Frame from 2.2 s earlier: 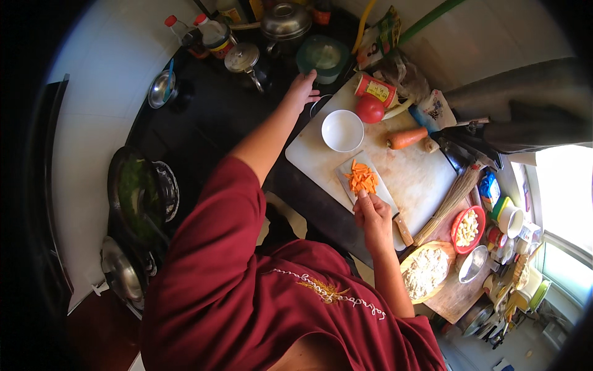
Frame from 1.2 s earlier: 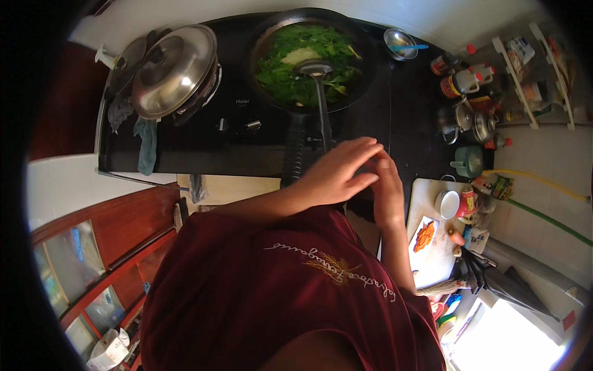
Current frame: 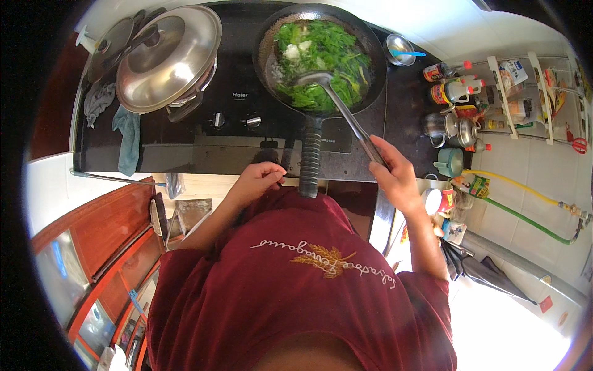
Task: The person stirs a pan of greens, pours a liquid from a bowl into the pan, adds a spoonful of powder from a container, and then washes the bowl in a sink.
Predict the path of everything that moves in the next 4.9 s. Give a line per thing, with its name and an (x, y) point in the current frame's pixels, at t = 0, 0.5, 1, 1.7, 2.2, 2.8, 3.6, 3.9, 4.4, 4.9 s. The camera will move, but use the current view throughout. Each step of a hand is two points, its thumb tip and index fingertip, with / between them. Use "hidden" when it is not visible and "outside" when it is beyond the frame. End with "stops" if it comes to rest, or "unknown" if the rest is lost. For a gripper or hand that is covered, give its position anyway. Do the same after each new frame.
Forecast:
metal ladle: (341, 108) (368, 100) (352, 108) (362, 75) (363, 94) (378, 82) (364, 106) (363, 90) (363, 64) (368, 95)
right hand: (372, 166)/(374, 141) (418, 159)/(399, 145) (391, 148)/(372, 142) (391, 110)/(383, 110) (401, 113)/(389, 112) (416, 132)/(417, 119) (398, 128)/(391, 124) (398, 117)/(395, 107) (400, 90)/(399, 82) (407, 115)/(401, 112)

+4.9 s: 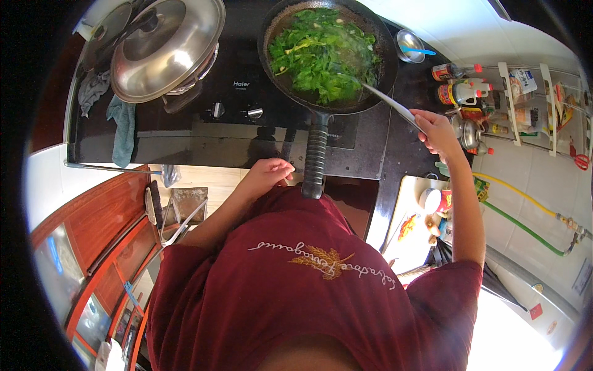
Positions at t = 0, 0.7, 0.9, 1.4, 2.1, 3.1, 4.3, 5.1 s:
metal ladle: (378, 93) (372, 69) (380, 66) (363, 107) (354, 83) (343, 86) (379, 63) (367, 102)
right hand: (417, 117)/(410, 113) (393, 100)/(397, 86) (403, 105)/(406, 90) (403, 129)/(397, 123) (395, 135)/(400, 118) (356, 136)/(345, 128) (381, 116)/(390, 113) (384, 176)/(394, 164)

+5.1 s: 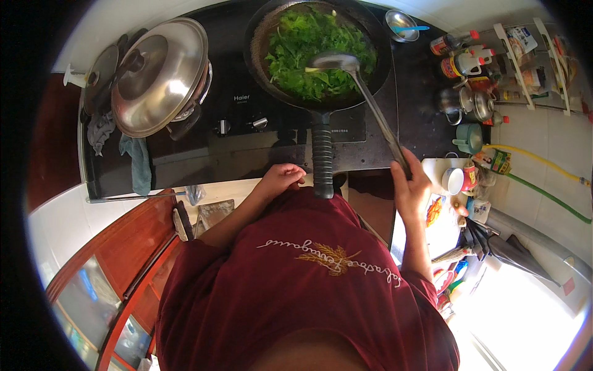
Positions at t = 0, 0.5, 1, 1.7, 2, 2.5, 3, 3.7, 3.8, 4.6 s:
metal ladle: (364, 93) (369, 113) (353, 89) (349, 103) stops
left hand: (301, 173)/(305, 175) (305, 172)/(307, 175) (304, 175)/(308, 177) (274, 161)/(278, 163) (254, 138)/(257, 139) (283, 185)/(284, 187) (305, 226)/(304, 226) (339, 239)/(336, 239) (342, 236)/(340, 236) (370, 228)/(368, 227)
right hand: (395, 165)/(405, 151) (403, 179)/(412, 165) (372, 143)/(382, 134) (392, 175)/(391, 170) (365, 193)/(366, 189) (345, 215)/(345, 224) (337, 273)/(335, 276) (353, 278)/(350, 275) (356, 275)/(352, 272) (419, 255)/(422, 253)

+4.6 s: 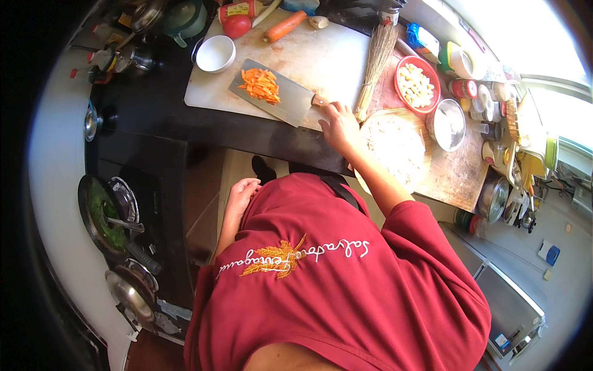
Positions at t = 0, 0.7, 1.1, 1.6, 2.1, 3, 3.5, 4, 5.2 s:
left hand: (252, 181)/(256, 179) (275, 164)/(278, 163) (277, 167)/(279, 166) (285, 170)/(288, 169) (291, 172)/(293, 172) (342, 199)/(364, 178) (323, 135)/(334, 97) (296, 121)/(304, 90) (181, 122)/(178, 115)
right hand: (323, 120)/(324, 113) (328, 113)/(326, 103) (324, 107)/(322, 90) (308, 164)/(313, 166) (307, 178)/(301, 166) (345, 163)/(325, 151) (313, 127)/(296, 110) (312, 105)/(294, 85) (217, 150)/(201, 172)

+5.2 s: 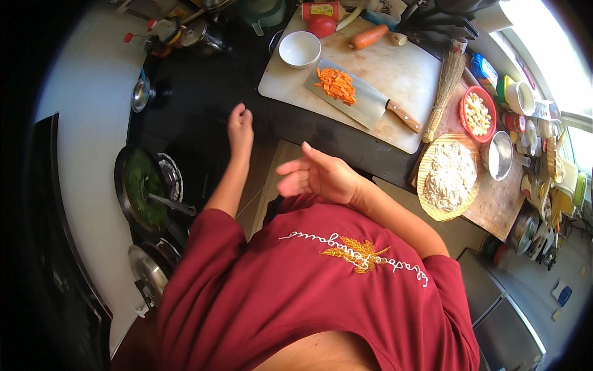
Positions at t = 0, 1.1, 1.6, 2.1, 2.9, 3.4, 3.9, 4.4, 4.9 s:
white ceramic bowl: (300, 49) (418, 169) (473, 284) (492, 283) (476, 277) (382, 307) (295, 312) (196, 282) (121, 225)
left hand: (253, 110)/(249, 103) (408, 176)/(408, 171) (463, 285)/(466, 273) (492, 273)/(485, 274) (471, 273)/(469, 266) (379, 316)/(367, 299) (297, 312)/(278, 302) (200, 297)/(188, 286) (125, 247)/(112, 245)
right hand: (306, 146)/(282, 165) (427, 221)/(450, 201) (468, 296)/(478, 287) (487, 291)/(498, 290) (476, 288)/(489, 278) (395, 312)/(387, 297) (299, 312)/(287, 310) (198, 280)/(190, 262) (124, 228)/(128, 214)

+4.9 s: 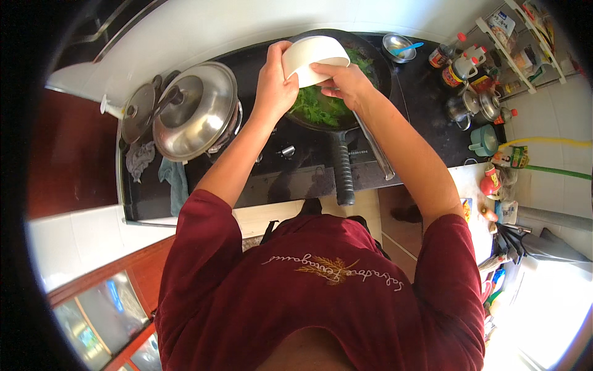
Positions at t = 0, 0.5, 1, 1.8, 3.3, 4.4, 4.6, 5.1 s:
white ceramic bowl: (315, 60) (306, 38) (316, 48) (270, 54) outside outside outside outside
left hand: (289, 71)/(291, 47) (289, 47)/(286, 27) (297, 54)/(296, 35) (255, 68)/(252, 49) outside outside outside outside
right hand: (312, 66)/(317, 67) (315, 54)/(317, 54) (314, 57)/(322, 56) (329, 93)/(330, 86) outside outside outside outside

